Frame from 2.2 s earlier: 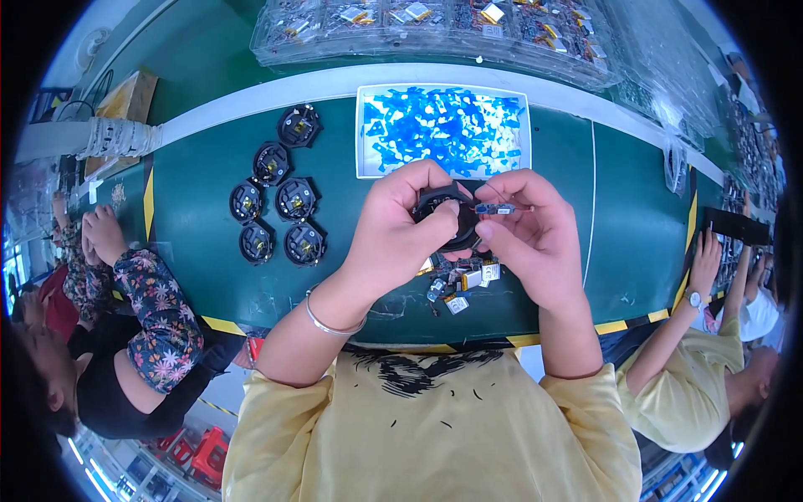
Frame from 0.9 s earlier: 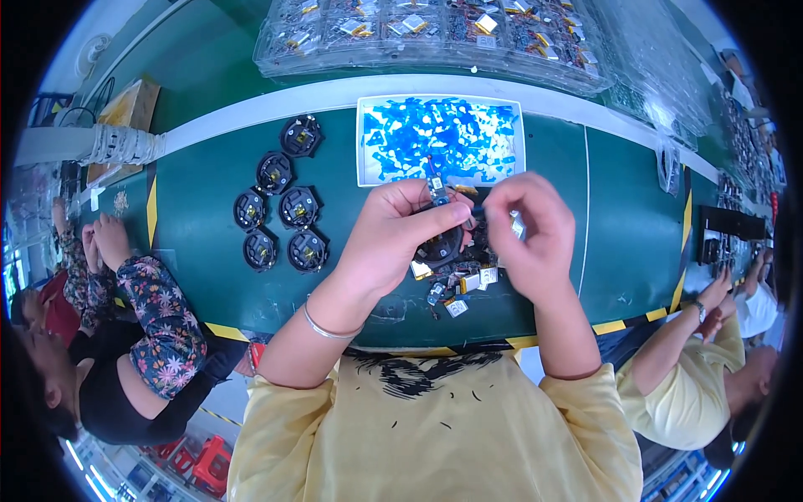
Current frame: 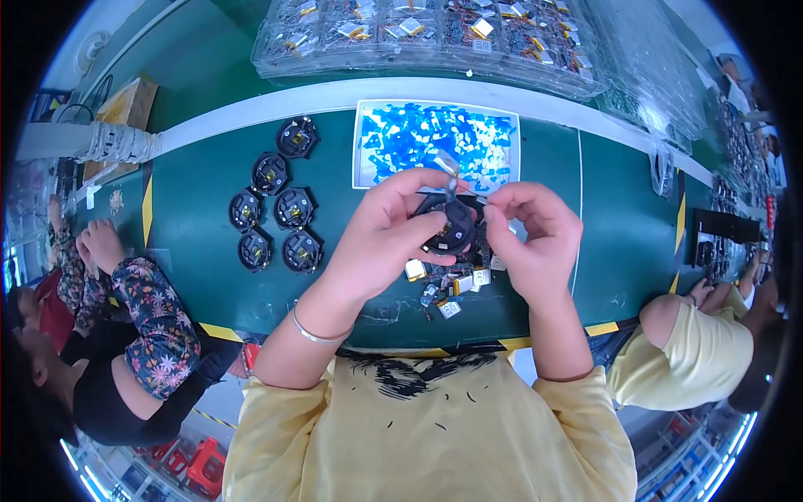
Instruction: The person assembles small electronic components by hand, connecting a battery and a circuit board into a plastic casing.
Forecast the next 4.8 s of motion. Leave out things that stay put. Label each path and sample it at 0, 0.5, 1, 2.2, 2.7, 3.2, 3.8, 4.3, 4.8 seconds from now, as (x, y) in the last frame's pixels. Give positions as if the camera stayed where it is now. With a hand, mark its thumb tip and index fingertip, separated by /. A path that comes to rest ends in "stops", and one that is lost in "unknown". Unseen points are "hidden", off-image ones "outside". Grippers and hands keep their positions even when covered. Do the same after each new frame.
round black plastic casing: (448, 223) (447, 228) (452, 219) (646, 232) stops
small circuit board with battery: (450, 176) (467, 186) (474, 177) (640, 203) stops
small circuit board with battery: hidden hidden hidden (391, 213) (455, 231) (455, 231) (460, 241) (450, 231) (450, 231)
left hand: (447, 210)/(457, 184) (452, 226)/(460, 196) (453, 221)/(462, 182) (382, 234)/(374, 221) (441, 231)/(440, 226) (446, 238)/(442, 234) (459, 256)/(466, 246) (459, 238)/(464, 227) (453, 237)/(462, 230)
right hand: (487, 215)/(492, 203) (478, 219)/(482, 213) (475, 207)/(476, 203) (431, 274)/(433, 259) (462, 234)/(460, 217) (464, 236)/(467, 216) (482, 231)/(470, 224) (486, 214)/(487, 200) (478, 226)/(479, 221)

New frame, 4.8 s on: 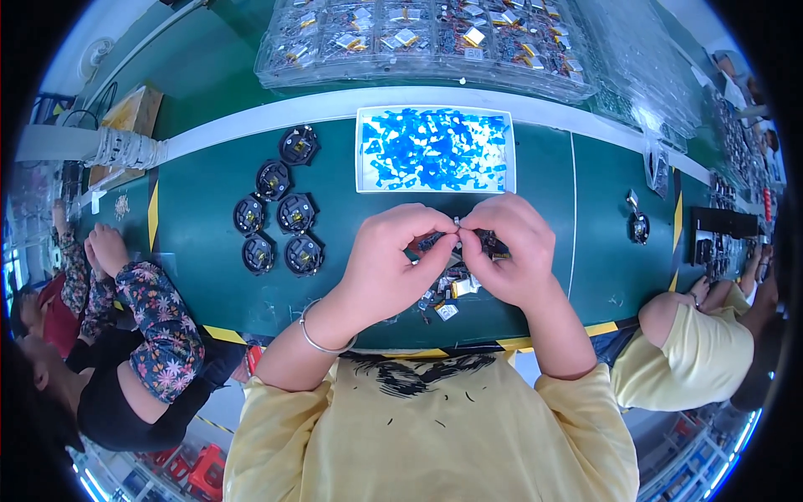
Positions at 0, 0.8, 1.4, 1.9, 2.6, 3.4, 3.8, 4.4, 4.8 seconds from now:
round black plastic casing: (299, 146) (299, 146) (299, 146) (361, 172) (435, 220) (430, 219) (423, 210) (459, 225) (466, 227)
small circuit board with battery: (445, 232) (431, 227) (477, 209) (498, 205) (487, 227) (477, 228) (469, 213) (503, 215) (509, 214)
left hand: (448, 238)/(457, 231) (445, 235)/(450, 235) (327, 152)/(312, 131) (353, 171)/(354, 147) (437, 214)/(446, 180) (441, 214)/(436, 195) (430, 199)/(431, 179) (459, 224)/(461, 196) (460, 221)/(462, 198)
right hand: (472, 227)/(473, 221) (497, 182)/(495, 163) (474, 222)/(477, 213) (482, 217)/(488, 204) (471, 226)/(477, 216) (465, 229)/(463, 204) (457, 226)/(456, 191) (468, 216)/(465, 202) (469, 218)/(465, 203)

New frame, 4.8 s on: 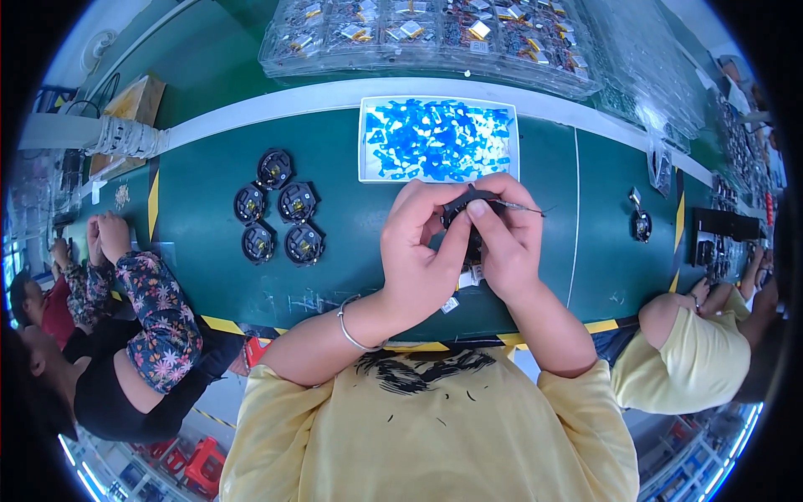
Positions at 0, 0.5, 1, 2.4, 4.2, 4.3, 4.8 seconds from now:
round black plastic casing: (469, 218) (451, 210) (447, 217) (428, 225) (437, 209) (439, 208) (445, 204)
small circuit board with battery: (512, 207) (488, 188) (482, 193) (451, 198) (466, 171) (470, 175) (464, 164)
left hand: (463, 213)/(466, 190) (439, 194)/(455, 176) (444, 210)/(454, 191) (463, 217)/(463, 202) (444, 208)/(457, 177) (449, 209)/(460, 177) (454, 227)/(453, 181)
right hand: (472, 210)/(468, 195) (477, 212)/(485, 175) (477, 221)/(480, 186) (492, 214)/(497, 200) (477, 220)/(484, 206) (470, 213)/(476, 203) (478, 207)/(483, 203)

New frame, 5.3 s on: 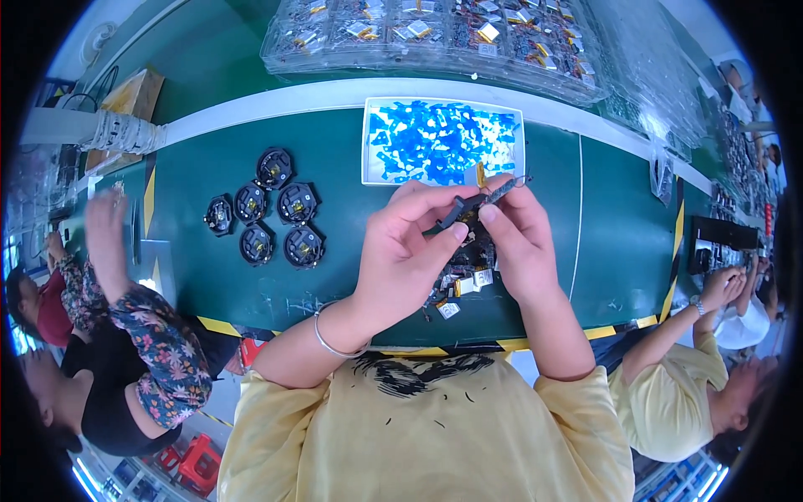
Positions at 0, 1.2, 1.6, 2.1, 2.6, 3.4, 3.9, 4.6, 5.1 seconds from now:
round black plastic casing: (462, 216) (653, 248) stops
round black plastic casing: (275, 168) (275, 168) (275, 168) (275, 168) (275, 168) (277, 163) (452, 222) (455, 236) (451, 236)
small circuit board with battery: (493, 184) (640, 260) stops
small circuit board with battery: hidden (435, 218) (464, 224) (458, 224) (440, 208) (512, 197) (528, 244) (500, 237) (496, 248)
left hand: (463, 231)/(472, 189) (428, 221)/(441, 209) (453, 237)/(463, 231) (456, 235)/(460, 234) (451, 220)/(454, 192) (284, 170)/(265, 148) (458, 219)/(461, 184) (458, 234)/(471, 204) (457, 233)/(470, 206)
right hand: (476, 212)/(485, 202) (475, 234)/(477, 217) (477, 224)/(470, 213) (474, 226)/(478, 221) (485, 213)/(483, 182) (501, 203)/(503, 191) (501, 234)/(515, 229) (481, 225)/(489, 221) (479, 236)/(485, 229)

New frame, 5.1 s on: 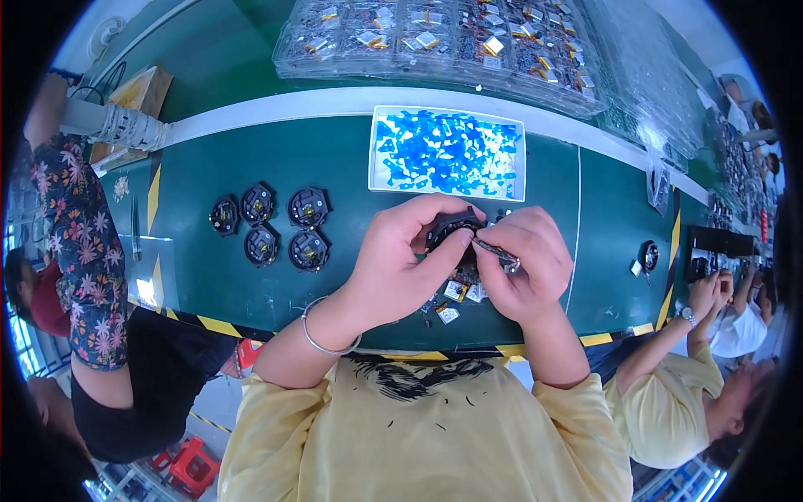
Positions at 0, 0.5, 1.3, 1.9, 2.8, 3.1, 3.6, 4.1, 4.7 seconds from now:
round black plastic casing: (454, 240) (450, 225) (462, 250) (450, 246) (430, 239) (432, 232) (430, 235) (416, 222) (458, 218)
small circuit board with battery: (498, 252) (494, 220) (493, 216) (463, 201) (451, 199) (443, 188) (445, 194) (426, 179) (478, 187)
left hand: (460, 237)/(473, 212) (456, 213)/(465, 208) (469, 241)/(475, 229) (467, 216)/(475, 216) (457, 220)/(456, 221) (453, 210)/(454, 209) (458, 220)/(457, 213) (441, 199)/(441, 198) (448, 207)/(462, 178)
right hand: (481, 241)/(487, 233) (477, 226)/(484, 201) (493, 224)/(487, 191) (495, 226)/(507, 190) (478, 222)/(480, 207) (481, 218)/(483, 209) (478, 229)/(480, 221) (521, 193)/(511, 182) (490, 225)/(496, 213)

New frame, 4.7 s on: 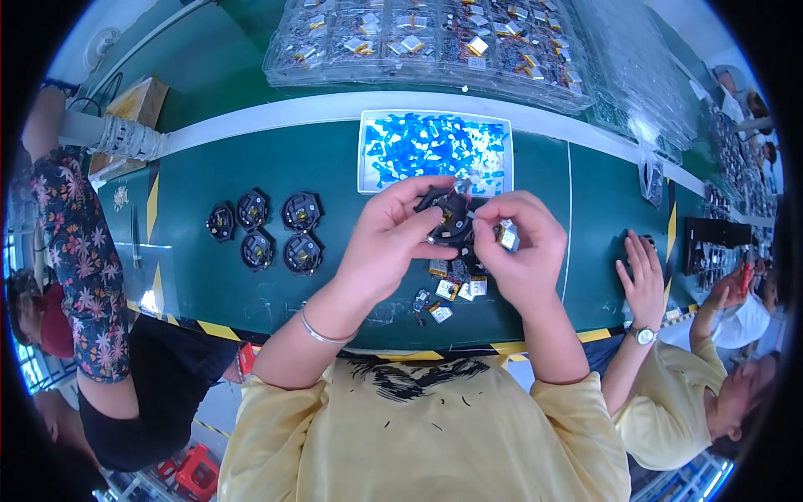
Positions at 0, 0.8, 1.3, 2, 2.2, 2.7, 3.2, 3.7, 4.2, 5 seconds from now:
round black plastic casing: (445, 218) (451, 219) (460, 222) (609, 186) (607, 185) (620, 229) stops
small circuit board with battery: (464, 187) (467, 179) (484, 182) (611, 157) (608, 158) (612, 202) stops
small circuit board with battery: hidden hidden hidden (458, 272) (448, 268) (436, 233) (432, 223) (450, 228) (461, 230) (447, 239)
left hand: (437, 208)/(451, 179) (463, 239)/(466, 189) (464, 234)/(472, 186) (452, 282)/(472, 262) (440, 276)/(454, 264) (438, 226)/(435, 212) (425, 208)/(420, 199) (440, 218)/(450, 199) (457, 241)/(466, 232) (450, 246)/(458, 242)
right hand: (479, 224)/(484, 213) (476, 216)/(481, 210) (478, 209)/(479, 200) (617, 177)/(608, 164) (612, 173)/(610, 171) (456, 248)/(454, 225) (445, 258)/(435, 225) (470, 228)/(465, 210) (475, 222)/(463, 217) (481, 221)/(485, 217)

